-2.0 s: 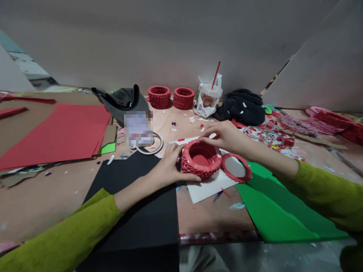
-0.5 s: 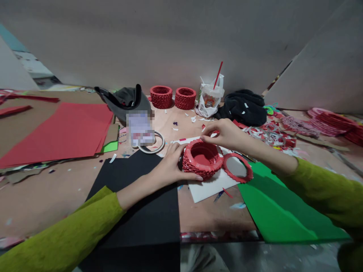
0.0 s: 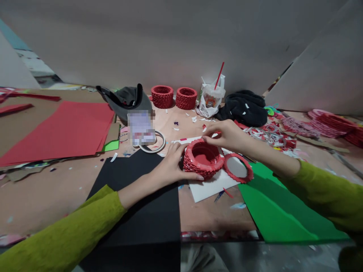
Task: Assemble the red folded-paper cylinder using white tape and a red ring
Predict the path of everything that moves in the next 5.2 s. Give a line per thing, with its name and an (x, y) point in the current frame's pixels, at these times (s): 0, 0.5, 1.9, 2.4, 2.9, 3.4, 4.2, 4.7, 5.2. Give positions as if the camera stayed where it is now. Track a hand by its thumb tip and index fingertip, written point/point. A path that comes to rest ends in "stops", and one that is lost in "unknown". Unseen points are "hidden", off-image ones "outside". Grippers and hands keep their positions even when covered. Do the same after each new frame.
left hand: (203, 180)/(197, 146) (203, 179)/(195, 147) (203, 182)/(202, 143) stops
right hand: (206, 138)/(203, 142) (210, 131)/(209, 134) (205, 140)/(201, 143) (205, 140)/(202, 144) (201, 143)/(203, 141) (202, 140)/(201, 140) (204, 141)/(201, 143) stops

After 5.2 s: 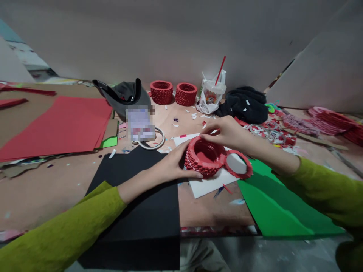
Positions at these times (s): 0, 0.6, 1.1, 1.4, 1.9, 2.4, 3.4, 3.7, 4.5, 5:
flat red notched ring: (238, 165) (238, 165) (238, 165) (238, 165) (238, 165) (240, 169) (235, 148) (231, 153) (240, 163) (225, 205)
left hand: (204, 179)/(201, 138) (203, 180)/(200, 141) (202, 178)/(199, 141) (200, 176)/(197, 141) (206, 133)/(198, 119) (248, 185)/(252, 181) (228, 129)/(219, 127) (234, 140)/(228, 133) (245, 157)/(245, 144) (221, 211)/(231, 206)
right hand: (203, 136)/(202, 139) (226, 121)/(225, 123) (212, 146)/(209, 138) (233, 152)/(231, 148) (252, 145)/(247, 145) (241, 159)/(238, 157) (239, 130)/(232, 129) (237, 126)/(228, 124) (274, 156)/(265, 145) (248, 211)/(244, 209)

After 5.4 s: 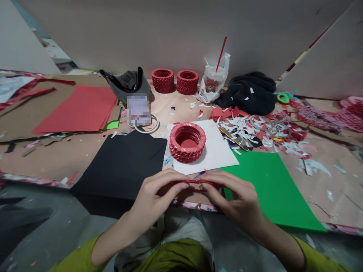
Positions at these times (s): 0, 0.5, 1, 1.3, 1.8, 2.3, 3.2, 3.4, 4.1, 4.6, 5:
flat red notched ring: (196, 183) (195, 182) (194, 182) (194, 182) (195, 181) (196, 146) (188, 134) stops
left hand: (184, 184)/(191, 184) (183, 184)/(189, 183) (183, 182)/(189, 182) (182, 183)/(189, 182) (185, 183)/(191, 177) (183, 145)/(183, 133) (175, 129)/(175, 135) (175, 129)/(176, 135) (173, 129)/(175, 132) (180, 142)/(191, 127) (176, 148)/(185, 148)
right hand: (205, 185)/(200, 181) (205, 185)/(199, 180) (206, 186)/(198, 180) (205, 187)/(198, 182) (204, 183)/(196, 175) (210, 140)/(207, 133) (199, 127)/(197, 127) (198, 128)/(198, 128) (198, 128)/(199, 129) (200, 138)/(193, 128) (201, 147)/(195, 148)

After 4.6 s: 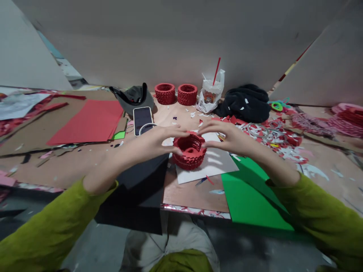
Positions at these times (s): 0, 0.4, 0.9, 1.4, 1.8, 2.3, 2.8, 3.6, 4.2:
left hand: (183, 151)/(192, 137) (179, 156)/(187, 156) (180, 156)/(185, 156) (180, 154)/(189, 135) (182, 142)/(183, 126) (182, 139)/(185, 127) (170, 119)/(184, 124) (177, 148)/(178, 133) (171, 144)/(173, 132)
right hand: (201, 146)/(195, 137) (202, 155)/(197, 155) (201, 157)/(197, 156) (204, 154)/(194, 141) (194, 140)/(188, 126) (194, 136)/(187, 129) (198, 121)/(189, 125) (175, 142)/(169, 142) (177, 137)/(169, 134)

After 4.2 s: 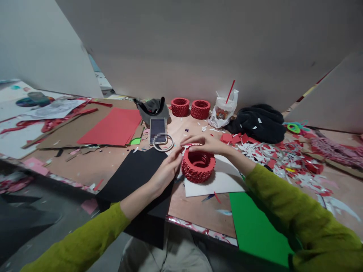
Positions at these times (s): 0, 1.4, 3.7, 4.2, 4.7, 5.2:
red folded-paper cylinder: (199, 165) (199, 168) (210, 150) (206, 144) (204, 161) (202, 166)
flat red notched ring: (199, 158) hidden (212, 135) (207, 129) (205, 152) hidden
left hand: (183, 156)/(185, 145) (225, 160)/(236, 154) unknown
right hand: (189, 150)/(182, 147) (249, 121)/(234, 118) (242, 128)/(212, 132) unknown

